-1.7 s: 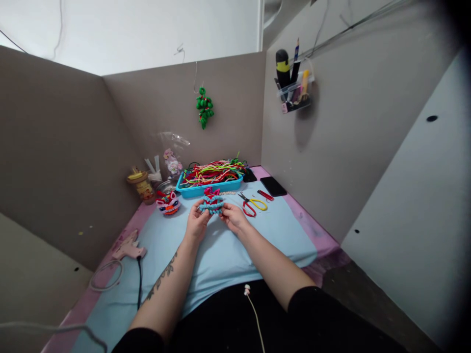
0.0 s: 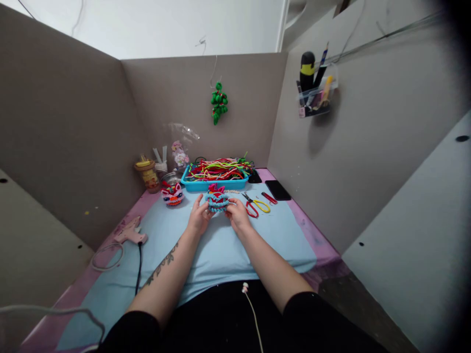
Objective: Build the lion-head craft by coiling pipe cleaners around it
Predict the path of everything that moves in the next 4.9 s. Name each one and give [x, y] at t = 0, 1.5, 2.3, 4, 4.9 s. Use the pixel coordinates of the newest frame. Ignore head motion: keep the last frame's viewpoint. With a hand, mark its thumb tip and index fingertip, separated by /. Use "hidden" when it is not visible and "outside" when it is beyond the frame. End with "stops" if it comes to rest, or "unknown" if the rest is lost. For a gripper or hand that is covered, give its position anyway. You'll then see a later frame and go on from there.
light blue and red lion-head craft: [218, 203] [217, 209] [213, 202] [215, 215] [214, 214]
left hand: [210, 202]/[203, 195] [211, 207]/[211, 201] [210, 205]/[207, 199] unknown
right hand: [226, 207]/[230, 201] [225, 208]/[228, 202] [217, 210]/[224, 201] [226, 211]/[225, 206] [239, 198]/[243, 184]

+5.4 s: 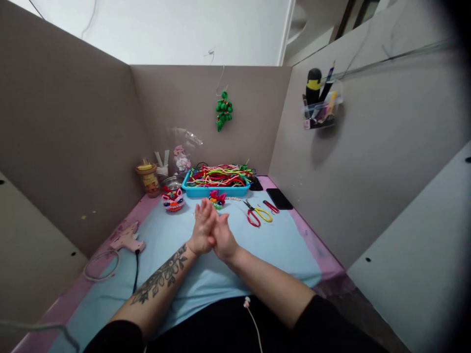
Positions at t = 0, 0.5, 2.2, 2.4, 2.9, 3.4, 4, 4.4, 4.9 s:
left hand: [214, 222]/[217, 216] [206, 202]/[216, 199] unknown

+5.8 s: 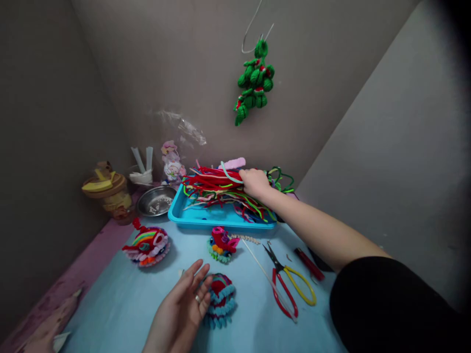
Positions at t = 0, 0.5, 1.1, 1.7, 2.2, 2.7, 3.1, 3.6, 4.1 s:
bunch of multicolored pipe cleaners: [223, 188] [218, 200] [216, 201] [221, 192] [222, 195] [221, 196] [226, 191] [228, 191] [231, 195]
left hand: [196, 275]/[199, 262] [199, 276]/[203, 264] [196, 275]/[198, 262] [196, 276]/[197, 264] [194, 276]/[196, 265] [197, 276]/[199, 267] [195, 276]/[197, 268] [182, 244]/[184, 232] [215, 179]/[210, 173]
right hand: [245, 183]/[242, 178] [241, 230]/[231, 212] [251, 247]/[235, 221] [242, 188]/[236, 188] [248, 184]/[243, 174] [223, 210]/[213, 196] [241, 185]/[238, 181] [245, 188]/[242, 183] [243, 193]/[241, 186]

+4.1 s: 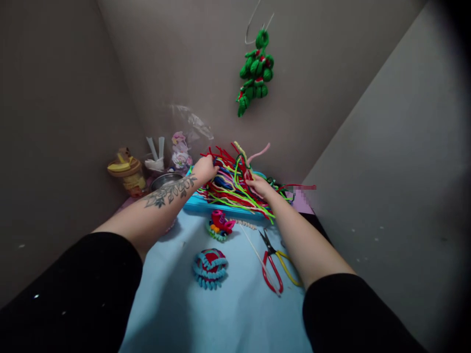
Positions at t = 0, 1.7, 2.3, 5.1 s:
long blue pipe cleaner: hidden [68, 286] [192, 261] [192, 261]
left hand: [217, 167]/[213, 162] [191, 176]/[189, 182] [215, 198]/[221, 196] unknown
right hand: [244, 182]/[243, 176] [243, 184]/[242, 180] [251, 175]/[251, 175] [253, 181]/[246, 174]

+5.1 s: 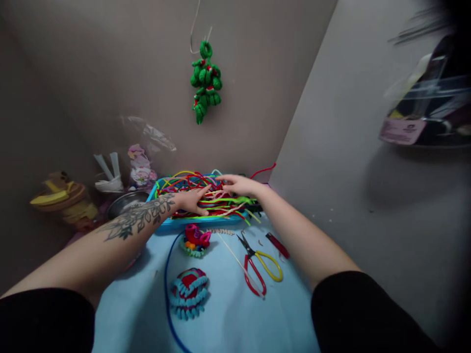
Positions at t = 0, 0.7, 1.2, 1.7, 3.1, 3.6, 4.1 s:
bunch of multicolored pipe cleaners: [206, 197] [197, 179] [179, 172] [163, 167] [163, 166] [167, 169] [171, 170]
tangle of black and green pipe cleaners: [252, 206] [252, 206] [219, 202] [262, 184] [209, 187] [213, 194] [213, 190]
right hand: [223, 188]/[216, 183] [245, 185]/[242, 184] [227, 210]/[221, 196] [267, 193]/[264, 181] [231, 193]/[217, 184] [221, 214]/[223, 211] [220, 194]/[221, 186]

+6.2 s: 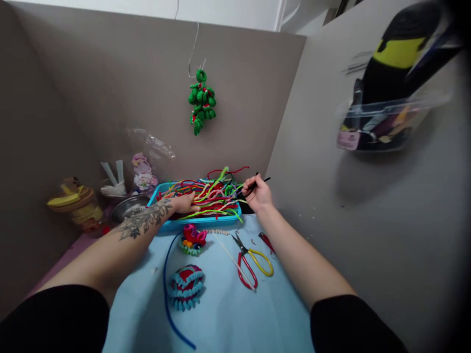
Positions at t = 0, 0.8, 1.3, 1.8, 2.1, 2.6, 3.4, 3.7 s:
bunch of multicolored pipe cleaners: hidden [197, 212] [197, 212] [193, 203] [195, 198] [191, 218] stops
short black pipe cleaner piece: [258, 183] [170, 234] [148, 258] [136, 262] [142, 258] [175, 272] [182, 287] hidden
short black pipe cleaner piece: [250, 188] [223, 233] [205, 261] stops
right hand: [257, 172]/[255, 184] [237, 229]/[228, 228] [223, 241]/[223, 226] [209, 211]/[209, 207] [216, 203]/[215, 201] [207, 264]/[204, 259] [201, 286]/[195, 275] [217, 258]/[216, 251]

